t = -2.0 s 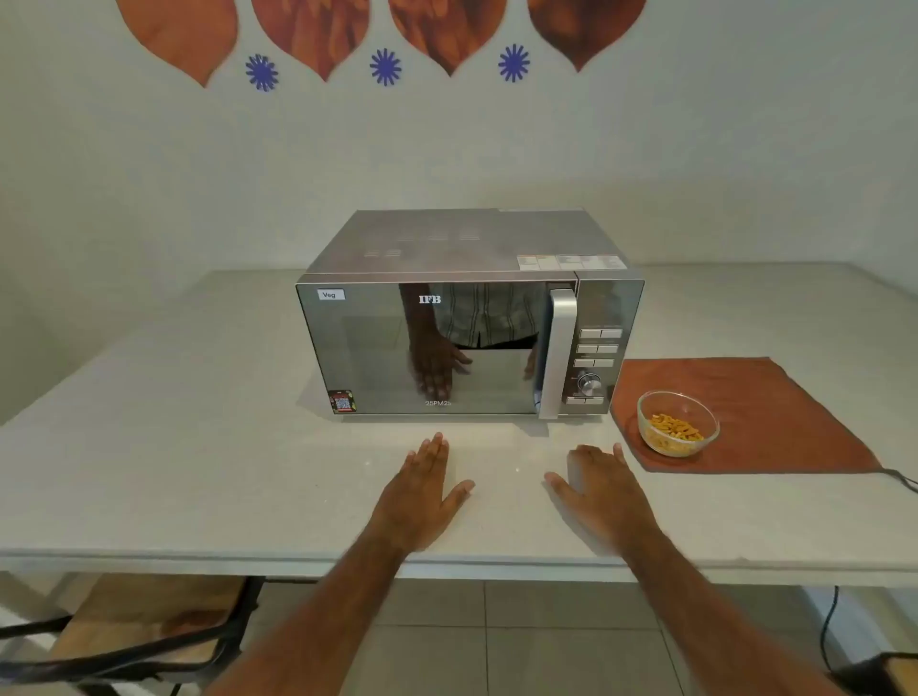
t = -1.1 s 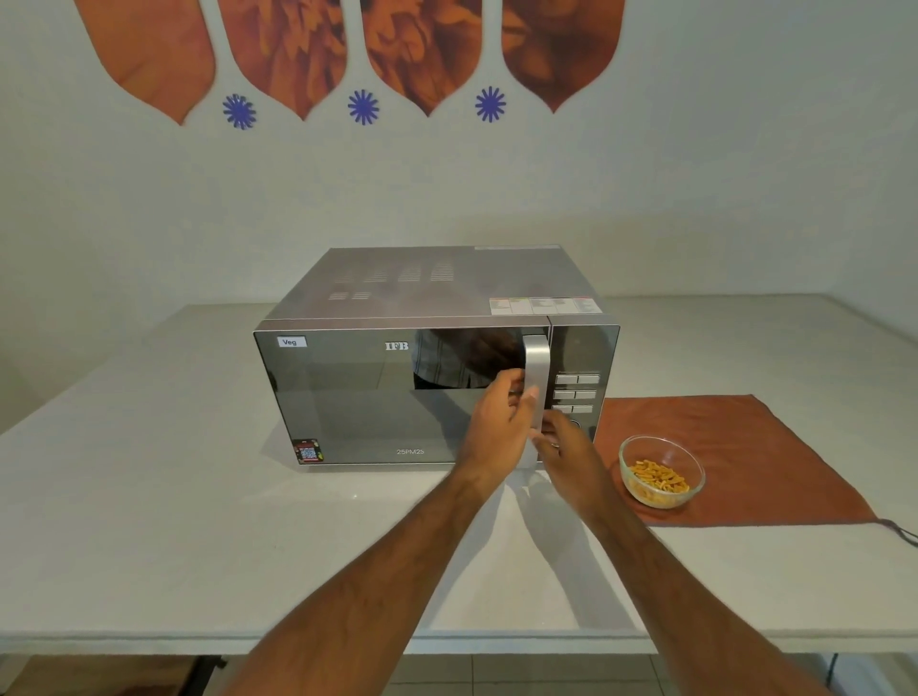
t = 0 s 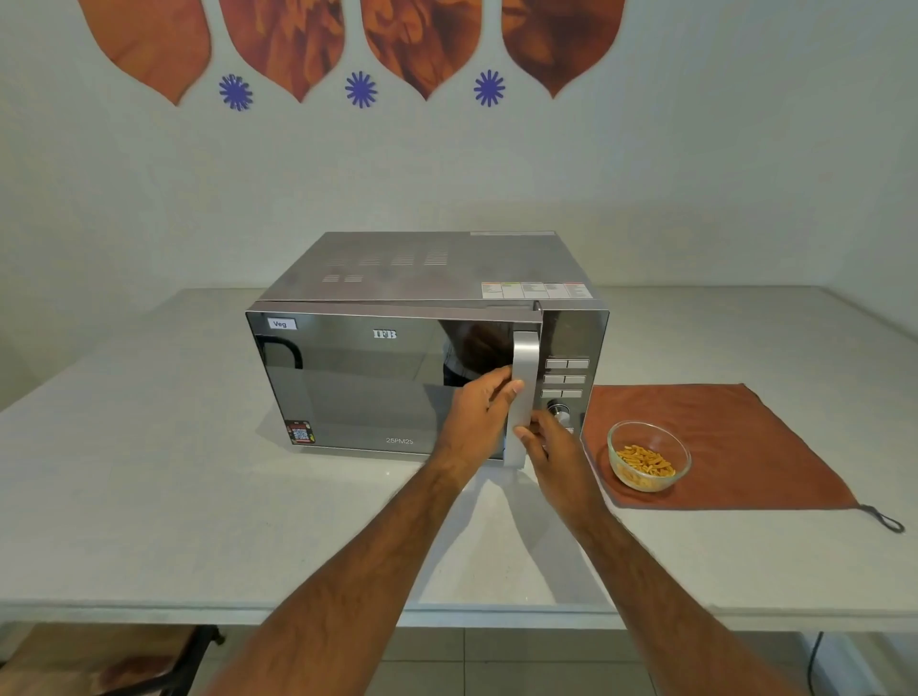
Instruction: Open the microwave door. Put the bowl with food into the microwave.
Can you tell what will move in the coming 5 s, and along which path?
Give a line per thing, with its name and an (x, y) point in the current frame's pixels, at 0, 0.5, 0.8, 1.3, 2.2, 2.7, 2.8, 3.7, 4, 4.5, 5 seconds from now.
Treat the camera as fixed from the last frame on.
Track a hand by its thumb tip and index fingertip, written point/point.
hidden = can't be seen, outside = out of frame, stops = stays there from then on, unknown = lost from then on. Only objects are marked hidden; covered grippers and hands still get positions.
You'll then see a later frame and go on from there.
mirrored microwave door: (399, 385) (393, 392) (389, 392) (379, 405) (337, 447) (269, 476) (251, 482) (185, 482) stops
left hand: (519, 383)/(511, 366) (515, 399)/(510, 382) (510, 410)/(506, 393) (489, 444)/(491, 429) (341, 561)/(362, 546) (104, 611)/(173, 607) (49, 625)/(131, 609) outside (300, 429)/(290, 361) (453, 485)/(411, 432) (456, 516)/(425, 480)
right hand: (518, 429)/(519, 422) (531, 464)/(529, 455) (540, 512)/(549, 487) (536, 535)/(558, 490) (532, 539)/(555, 492) (535, 541)/(558, 493) (535, 541)/(559, 494) (533, 538)/(558, 493) (535, 537)/(559, 492) (535, 537)/(559, 493) (542, 531)/(554, 497)

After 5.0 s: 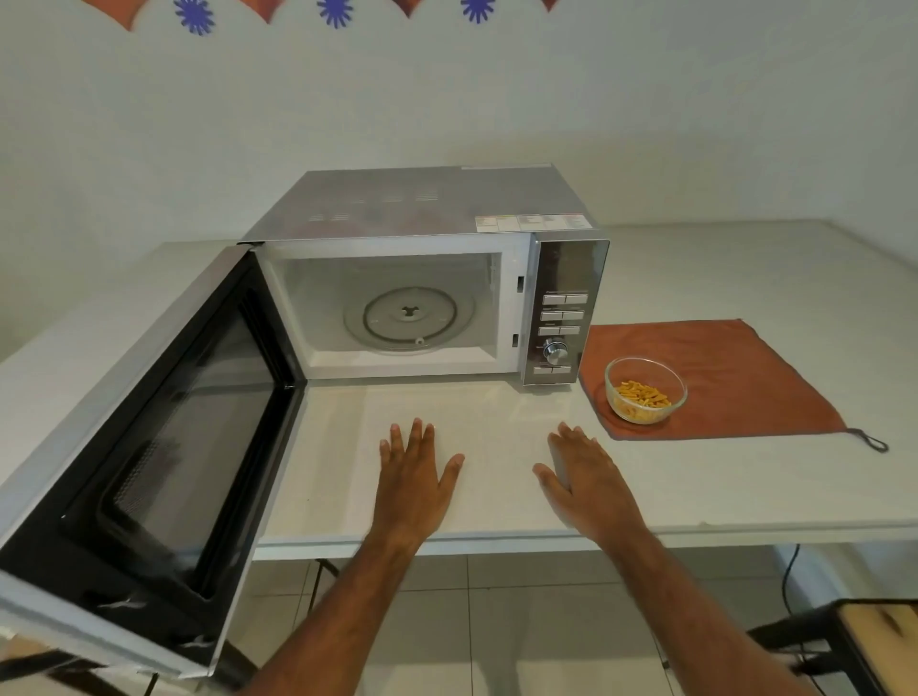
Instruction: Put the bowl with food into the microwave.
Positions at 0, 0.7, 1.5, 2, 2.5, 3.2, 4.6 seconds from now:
glass bowl of yellow food: (644, 392) (644, 392) (643, 393) (633, 398) (575, 407) (445, 366) (407, 302)
left hand: (457, 453)/(425, 421) (568, 381)/(570, 391) (622, 380)/(614, 383) (612, 389)/(600, 383) (545, 393)/(540, 394) (415, 357)/(411, 364) (389, 300)/(384, 308)
right hand: (541, 463)/(552, 432) (594, 387)/(595, 403) (670, 383)/(677, 386) (667, 390)/(660, 400) (609, 391)/(600, 403) (474, 356)/(478, 353) (433, 305)/(436, 294)

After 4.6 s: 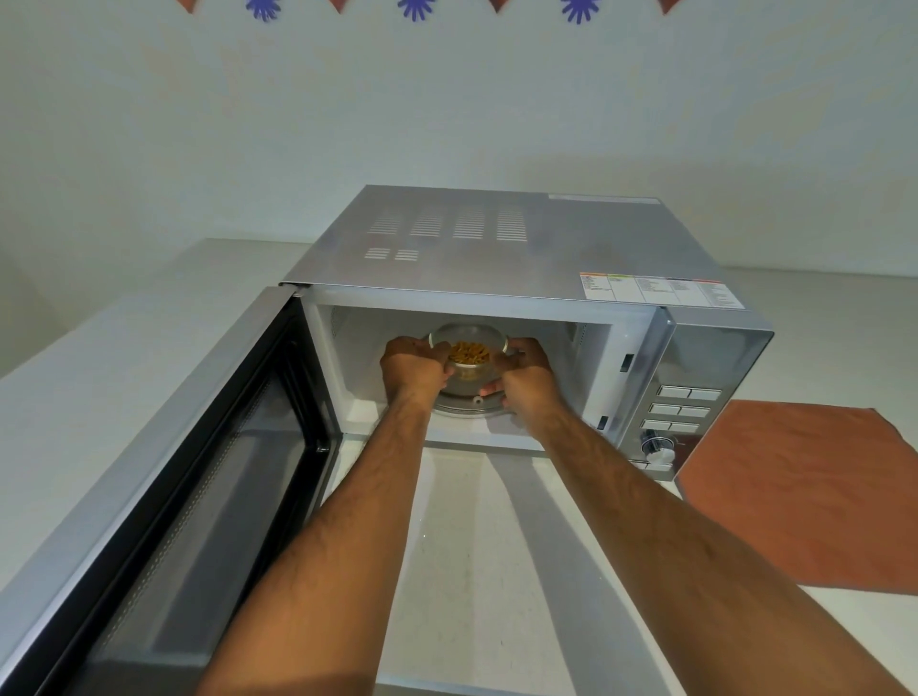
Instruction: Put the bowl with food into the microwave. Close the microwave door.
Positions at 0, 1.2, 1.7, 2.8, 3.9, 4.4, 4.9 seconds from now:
mirrored microwave door: (204, 495) (204, 495) (204, 495) (204, 495) (222, 526) (318, 526) (379, 498)
left hand: (447, 349)/(440, 356) (443, 364)/(431, 359) (459, 438)/(444, 420) (531, 672)/(535, 599) outside outside (473, 683)/outside
right hand: (499, 361)/(503, 346) (499, 384)/(511, 373) (511, 485)/(518, 471) (535, 574)/(569, 519) (536, 578)/(568, 521) (554, 585)/(569, 540) (600, 580)/(604, 560)

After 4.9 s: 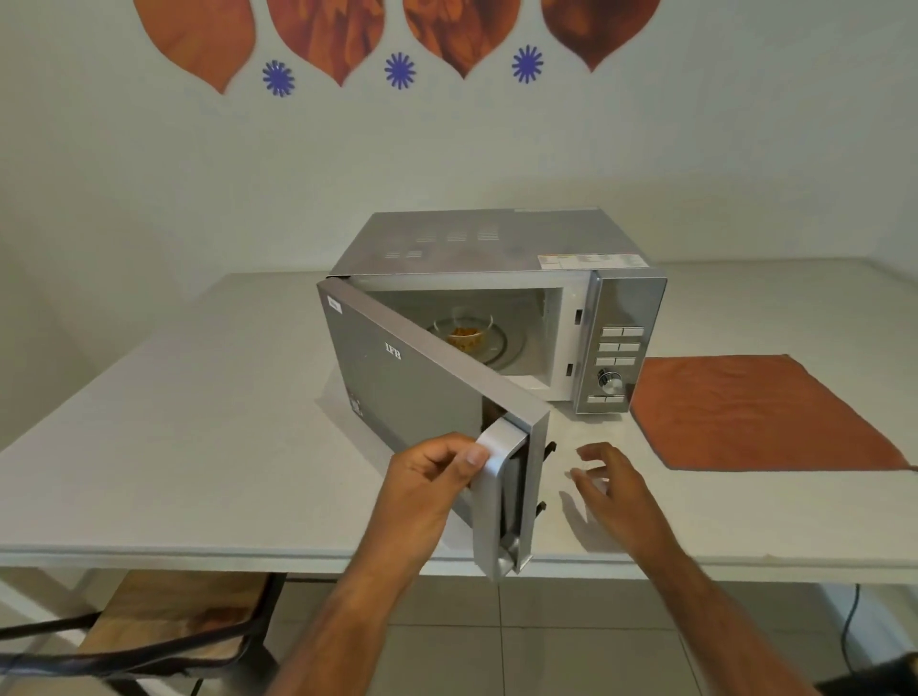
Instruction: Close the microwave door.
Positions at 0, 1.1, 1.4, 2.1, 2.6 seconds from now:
mirrored microwave door: (413, 405) (459, 356) (460, 352) stops
left hand: (483, 448)/(499, 468) (589, 333)/(579, 330) (587, 320)/(577, 320) (587, 314)/(577, 312) (574, 369)/(571, 332)
right hand: (575, 471)/(577, 458) (574, 400)/(575, 409) (575, 389)/(573, 395) (574, 381)/(572, 381) (572, 385)/(569, 382)

